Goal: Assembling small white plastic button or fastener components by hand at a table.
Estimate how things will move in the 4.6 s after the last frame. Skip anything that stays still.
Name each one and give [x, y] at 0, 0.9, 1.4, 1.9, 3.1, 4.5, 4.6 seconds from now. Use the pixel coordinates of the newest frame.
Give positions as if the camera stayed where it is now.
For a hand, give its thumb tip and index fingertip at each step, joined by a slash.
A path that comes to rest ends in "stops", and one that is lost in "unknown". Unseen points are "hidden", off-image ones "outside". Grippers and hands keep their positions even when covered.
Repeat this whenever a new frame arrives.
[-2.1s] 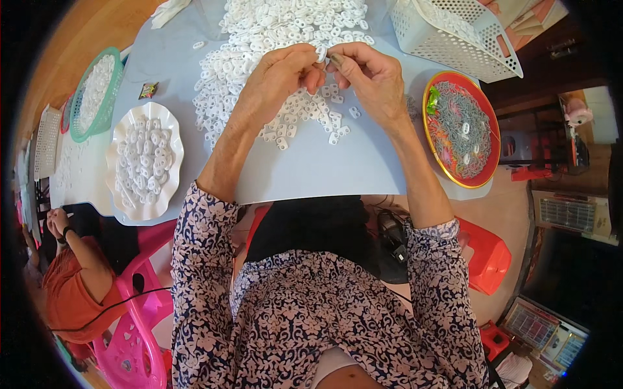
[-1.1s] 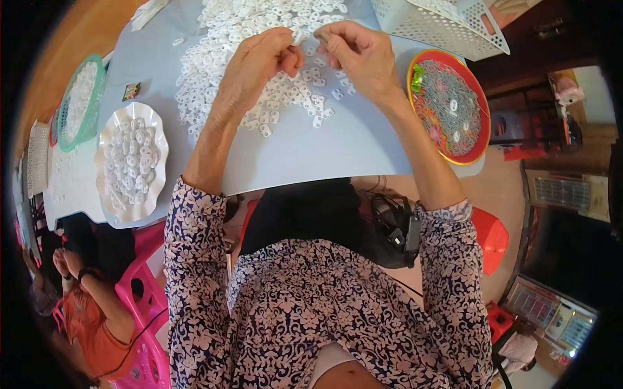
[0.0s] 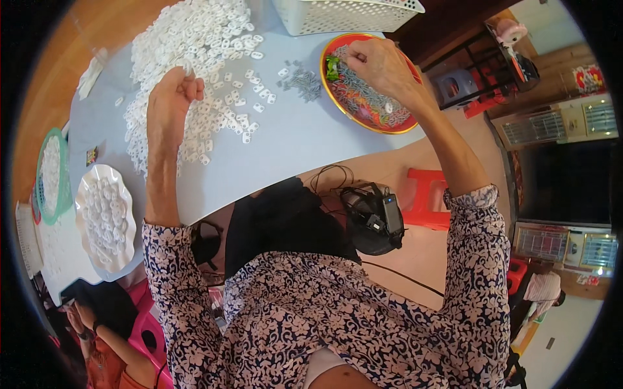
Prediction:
white oval plastic fastener piece: [190, 73] hidden hidden [231, 78] [228, 76] [229, 77] [224, 74]
left hand: [178, 70]/[189, 84] [194, 75]/[202, 93] [211, 79]/[217, 98] [222, 82]/[232, 96] [220, 79]/[232, 91] [219, 78]/[232, 91] [214, 76]/[229, 89]
right hand: [350, 57]/[355, 56] [407, 71]/[407, 71] [366, 69]/[369, 66] [258, 83]/[255, 77] [258, 85]/[254, 80] [254, 79]/[248, 77] [252, 80]/[249, 78]

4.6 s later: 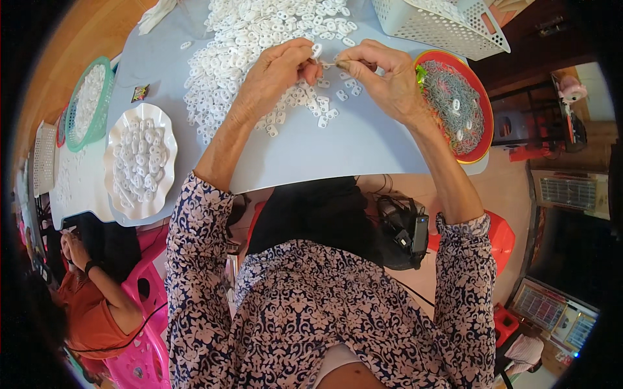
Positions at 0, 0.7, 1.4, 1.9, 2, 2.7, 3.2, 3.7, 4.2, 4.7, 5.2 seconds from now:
white oval plastic fastener piece: [316, 50] [322, 55] [326, 55] [332, 58] [333, 58] hidden hidden hidden hidden hidden hidden
thin metal pin: [328, 65] hidden hidden hidden hidden hidden [330, 75] [474, 86] hidden hidden hidden
left hand: [306, 48]/[317, 66] [313, 53]/[321, 71] [320, 59]/[324, 75] [326, 64]/[332, 78] [325, 64]/[331, 78] [314, 58]/[320, 71] [301, 54]/[306, 68] [301, 56]/[305, 70] [303, 57]/[311, 72] [318, 62]/[327, 74] [308, 53]/[322, 64]
right hand: [346, 66]/[342, 62] [354, 54]/[355, 48] [333, 51]/[332, 55] [343, 55]/[345, 59] [343, 55]/[346, 59] [347, 62]/[350, 67] [351, 82]/[353, 77] [481, 85]/[481, 85] [469, 85]/[467, 84] [448, 63]/[445, 59] [324, 55]/[318, 50]

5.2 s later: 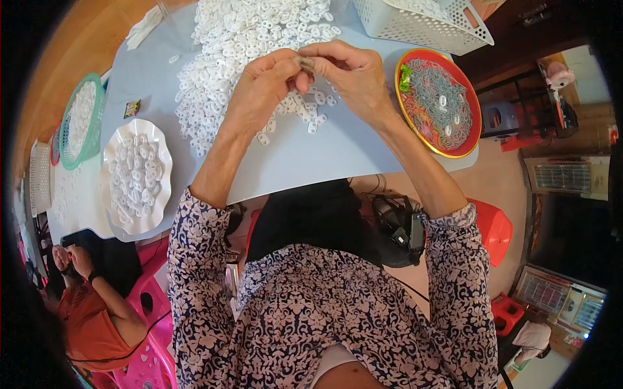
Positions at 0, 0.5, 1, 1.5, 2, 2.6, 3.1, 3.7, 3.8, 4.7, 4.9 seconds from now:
white oval plastic fastener piece: hidden hidden hidden hidden hidden [302, 85] [305, 88] [307, 93] [307, 94] [308, 95] [310, 98]
left hand: [295, 61]/[310, 71] [280, 52]/[290, 62] [282, 66]/[288, 58] [289, 101]/[296, 90] [305, 109]/[309, 100] [295, 89]/[295, 87] [300, 87]/[306, 94] [299, 92]/[303, 99] [298, 93]/[301, 100] [302, 96]/[306, 103] [303, 99]/[306, 106]
right hand: [311, 62]/[305, 58] [336, 86]/[338, 87] [328, 138]/[332, 134] [322, 148]/[333, 142] [325, 142]/[333, 138] [320, 92]/[318, 83] [316, 87]/[316, 73] [316, 91]/[320, 76] [315, 91]/[319, 76] [316, 93]/[313, 86] [318, 93]/[318, 85]

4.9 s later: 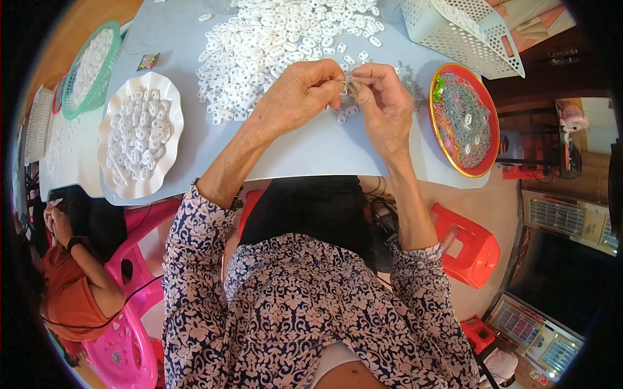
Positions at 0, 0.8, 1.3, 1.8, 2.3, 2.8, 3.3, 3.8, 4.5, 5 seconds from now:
left hand: [338, 85]/[338, 94] [340, 81]/[341, 89] [339, 81]/[341, 89] [340, 85]/[341, 94] [341, 88]/[343, 96] [338, 81]/[340, 89] [343, 85]/[345, 89] [342, 82]/[345, 86] [346, 78]/[351, 81] [322, 36]/[324, 33]
right hand: [354, 83]/[356, 75] [355, 85]/[352, 77] [356, 84]/[360, 74] [354, 85]/[357, 77] [354, 83]/[357, 74] [355, 82]/[349, 80] [357, 82]/[354, 80] [361, 79]/[356, 78] [360, 78]/[359, 76] [366, 109]/[366, 106]

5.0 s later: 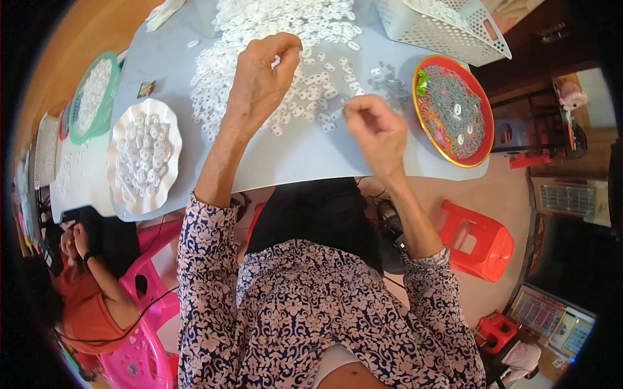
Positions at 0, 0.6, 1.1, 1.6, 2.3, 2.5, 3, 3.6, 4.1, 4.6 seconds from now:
white oval plastic fastener piece: [328, 99] [327, 119] [334, 115] [348, 106] [348, 104] [333, 79] [314, 72] [318, 73] [315, 77] [321, 70]
white oval plastic fastener piece: hidden hidden hidden hidden [311, 50] [306, 64] [302, 59] [309, 60] [314, 67] [318, 61]
left hand: [295, 49]/[298, 46] [336, 66]/[339, 59] [340, 79]/[347, 70] [280, 40]/[282, 39] [304, 53]/[308, 51] [295, 62]/[306, 63] [293, 59]/[305, 68] [298, 59]/[308, 71] [305, 68]/[308, 80] [308, 64]/[311, 83]
right hand: [348, 113]/[347, 109] [330, 127]/[329, 121] [334, 123]/[332, 114] [343, 113]/[344, 105] [343, 110]/[342, 102] [331, 87]/[325, 76] [318, 77]/[311, 69] [321, 74]/[318, 67] [321, 80]/[317, 63] [324, 75]/[321, 57]

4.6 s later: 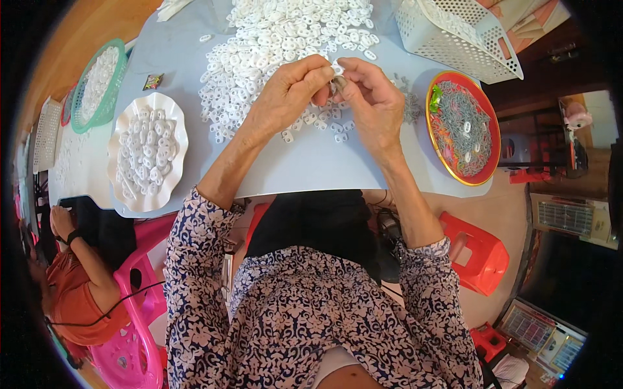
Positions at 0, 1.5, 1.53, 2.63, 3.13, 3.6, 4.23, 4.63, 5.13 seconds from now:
white oval plastic fastener piece: [339, 78] [336, 89] [336, 89] [342, 91] [344, 90] [339, 82] [347, 77] [341, 74] [342, 83]
white oval plastic fastener piece: [337, 68] [337, 79] [337, 79] hidden hidden [340, 79] [347, 75] [341, 71] [342, 81]
left hand: [327, 70]/[327, 90] [326, 77]/[326, 95] [326, 77]/[326, 95] [332, 84]/[322, 103] [333, 82]/[325, 102] [328, 76]/[327, 97] [334, 77]/[337, 90] [329, 73]/[334, 84] [333, 79]/[332, 95]
right hand: [342, 83]/[341, 64] [326, 97]/[334, 73] [325, 97]/[334, 74] [328, 99]/[340, 86] [332, 95]/[342, 85] [345, 83]/[340, 70] [347, 81]/[343, 83] [353, 77]/[348, 71] [340, 93]/[341, 74]

